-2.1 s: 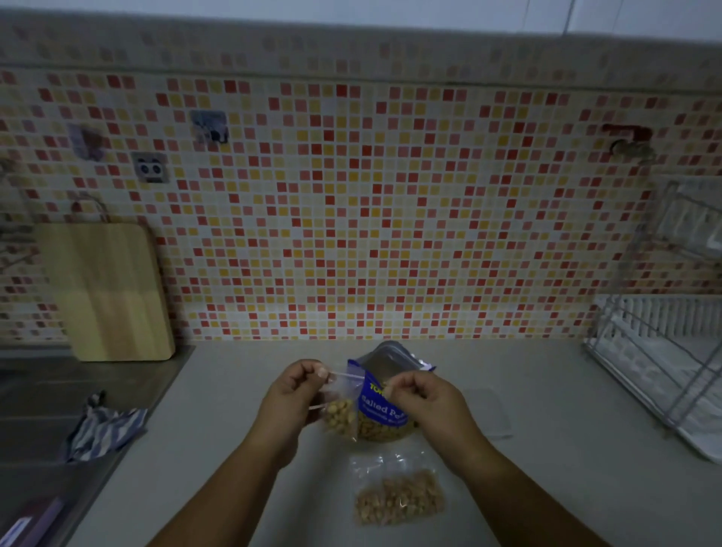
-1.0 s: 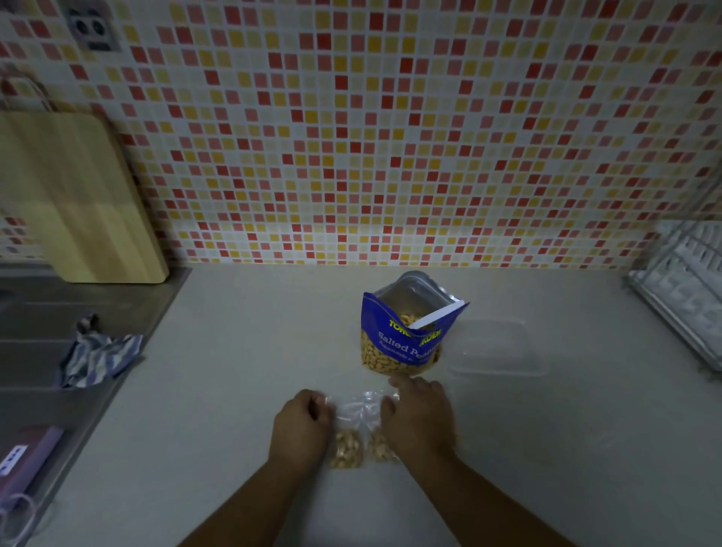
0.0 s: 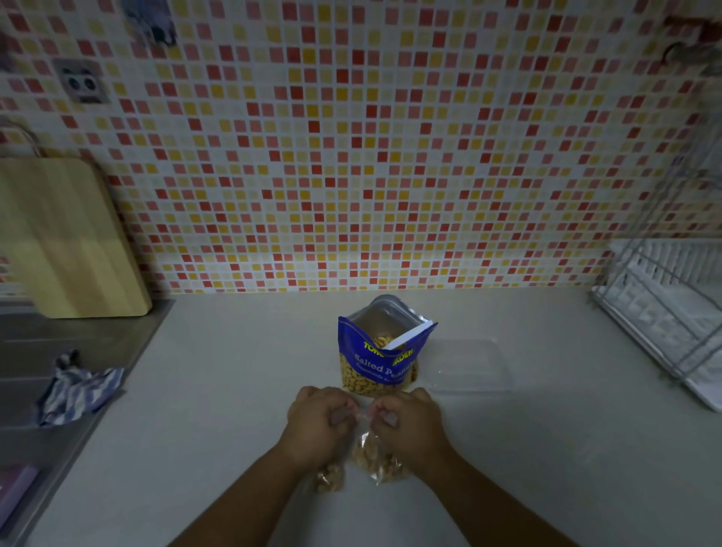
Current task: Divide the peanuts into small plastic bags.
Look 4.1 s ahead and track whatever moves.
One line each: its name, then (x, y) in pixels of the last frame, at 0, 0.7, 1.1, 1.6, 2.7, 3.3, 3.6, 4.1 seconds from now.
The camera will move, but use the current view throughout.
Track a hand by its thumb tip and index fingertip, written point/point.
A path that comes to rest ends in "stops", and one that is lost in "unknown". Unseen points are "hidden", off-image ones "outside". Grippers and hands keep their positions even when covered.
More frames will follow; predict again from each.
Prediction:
small zip bag of peanuts: (371, 444) (362, 435) (357, 443) (351, 464) (357, 481) stops
small zip bag of peanuts: hidden (383, 466) (383, 466) (383, 466) (396, 451) (397, 451) (390, 450) (376, 458)
left hand: (357, 413)/(359, 414) (347, 411)/(351, 416) (341, 420)/(342, 423) (327, 426)/(331, 432) (383, 417)/(389, 423) (385, 421)/(388, 423) (377, 412)/(378, 419) (351, 423)/(351, 436)
right hand: (371, 415)/(367, 409) (381, 417)/(376, 413) (380, 421)/(377, 426) (371, 433)/(368, 436) (416, 430)/(412, 424) (407, 420)/(404, 431) (405, 405)/(399, 407) (384, 427)/(379, 431)

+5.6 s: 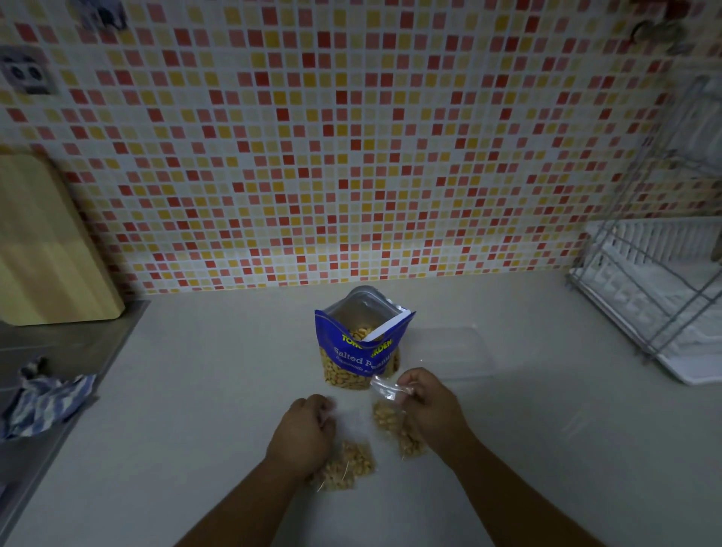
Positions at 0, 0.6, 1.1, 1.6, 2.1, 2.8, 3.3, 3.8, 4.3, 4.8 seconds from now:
small zip bag of peanuts: (388, 406) (366, 413) (367, 408) (373, 443) (372, 446) (376, 454) (376, 454) (376, 454) hidden hidden
small zip bag of peanuts: (412, 441) (412, 441) (412, 441) (412, 441) (402, 436) (395, 405) (384, 407) (382, 417) (392, 444) (386, 440)
left hand: (330, 412)/(331, 399) (362, 395)/(368, 399) (355, 388)/(361, 394) (353, 405)/(356, 413) (351, 409)/(352, 402) (380, 396)/(385, 402) (376, 390)/(378, 396) (368, 396)/(372, 403) (370, 407)/(371, 412) (364, 402)/(366, 406)
right hand: (398, 398)/(399, 392) (366, 401)/(367, 397) (376, 393)/(379, 395) (382, 411)/(379, 410) (401, 413)/(412, 407) (389, 401)/(395, 389) (390, 394)/(389, 398) (393, 393)/(391, 394) (402, 419)/(397, 415) (402, 411)/(393, 409)

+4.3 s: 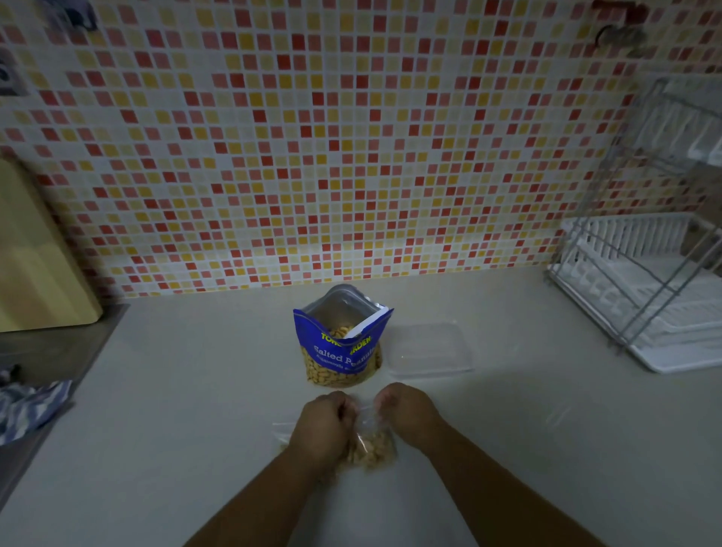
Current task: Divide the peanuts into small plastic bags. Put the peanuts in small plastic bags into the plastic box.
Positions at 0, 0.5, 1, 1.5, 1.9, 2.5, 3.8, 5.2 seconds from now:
small zip bag of peanuts: (372, 440) (368, 434) (370, 434) (358, 429) stops
clear plastic box: (428, 351) (428, 351) (428, 351) (428, 351) (419, 355) (437, 410) (458, 439) (456, 425)
clear plastic box lid: (428, 346) (428, 346) (428, 346) (428, 346) (418, 351) (435, 406) (453, 434) (445, 530)
left hand: (351, 405)/(352, 410) (345, 400)/(348, 405) (347, 399)/(350, 397) (426, 397)/(401, 363) (425, 387)/(392, 345) (434, 438)/(402, 363) (449, 471)/(414, 409) (444, 459)/(399, 394)
right hand: (382, 416)/(377, 411) (383, 408)/(373, 406) (381, 402)/(375, 388) (415, 358)/(422, 310) (429, 388)/(404, 321) (437, 445)/(412, 373) (459, 502)/(430, 399) (435, 542)/(426, 488)

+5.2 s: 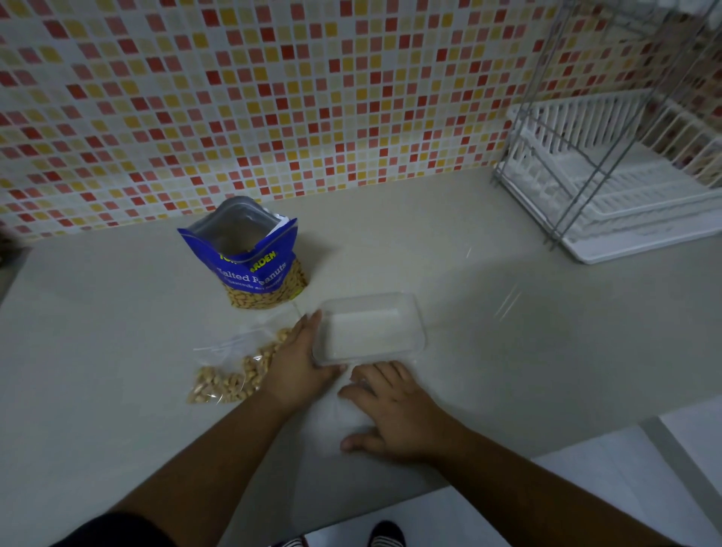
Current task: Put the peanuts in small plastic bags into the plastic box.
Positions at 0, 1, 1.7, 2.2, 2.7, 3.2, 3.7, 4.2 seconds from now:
small zip bag of peanuts: (278, 342) (284, 350) (272, 349) (274, 328) (364, 286) (370, 313) (368, 324) (366, 326)
clear plastic box lid: (367, 422) (372, 405) stops
left hand: (355, 363)/(318, 308) (252, 332)/(248, 306) (249, 334)/(256, 332) (252, 317)/(258, 313) (350, 262)/(353, 261) (352, 287)/(357, 287) (346, 314)/(356, 285) (344, 314)/(352, 280)
right hand: (339, 434)/(342, 390) (280, 319)/(292, 304) (277, 322)/(280, 305) (268, 316)/(272, 304) (369, 270)/(370, 260) (379, 298)/(379, 294) (380, 303)/(380, 301) (378, 307)/(384, 300)

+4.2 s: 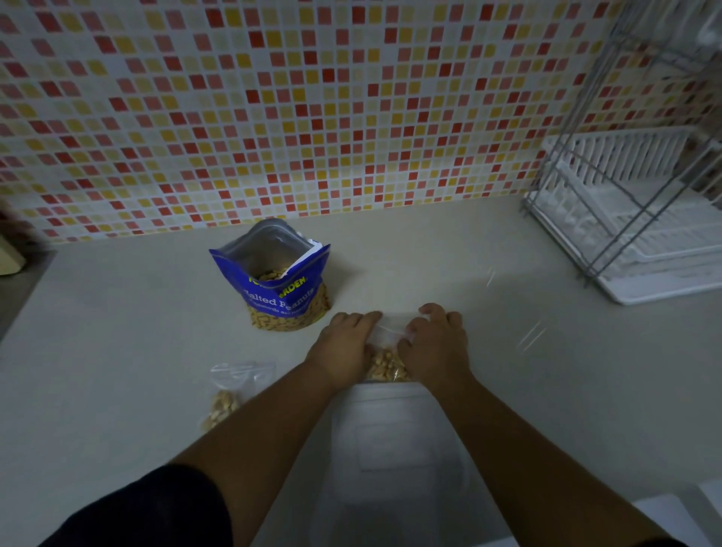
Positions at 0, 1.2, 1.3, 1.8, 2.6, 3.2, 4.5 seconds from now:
small zip bag of peanuts: (224, 397) (224, 390) (228, 382) (376, 346) (378, 352) (368, 350) hidden
small zip bag of peanuts: (387, 355) (405, 354) (405, 354) (405, 354) (405, 354) (405, 354) hidden
clear plastic box lid: (395, 448) (395, 448) (395, 448) (395, 448) (395, 448) (389, 441) (389, 352)
left hand: (368, 345)/(378, 309) (231, 378)/(227, 377) (242, 368)/(237, 363) (371, 332)/(372, 326) (380, 333)/(359, 298) (359, 388)/(349, 303) (362, 392)/(335, 312)
right hand: (404, 338)/(410, 331) (250, 369)/(249, 368) (252, 361)/(251, 359) (387, 330)/(390, 327) (399, 342)/(415, 311) (366, 432)/(362, 391) (379, 301)/(368, 297)

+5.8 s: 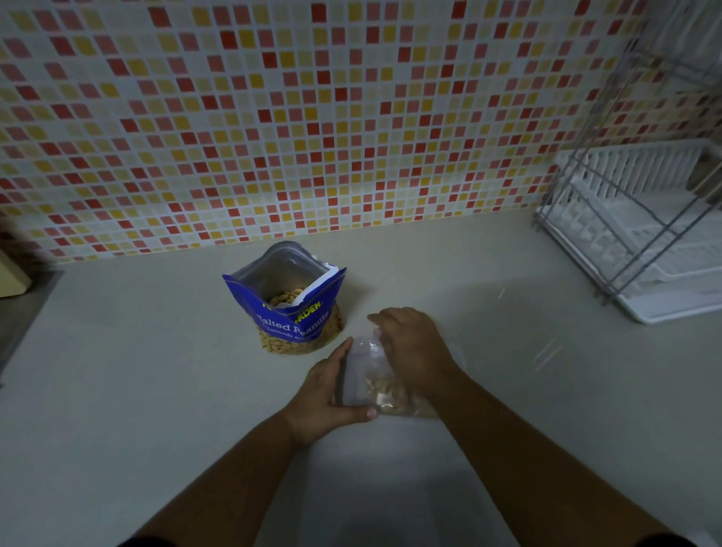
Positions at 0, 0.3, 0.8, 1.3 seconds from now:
clear plastic box: (393, 385) (394, 382) (393, 346) (388, 333)
clear plastic box lid: (397, 372) (395, 374) (393, 340) (388, 328)
left hand: (379, 411)/(361, 338) (379, 412)/(358, 336) (382, 369)/(359, 318) (380, 349)/(355, 309)
right hand: (381, 340)/(375, 323) (429, 354)/(437, 343) (413, 312)/(419, 297) (405, 302)/(412, 279)

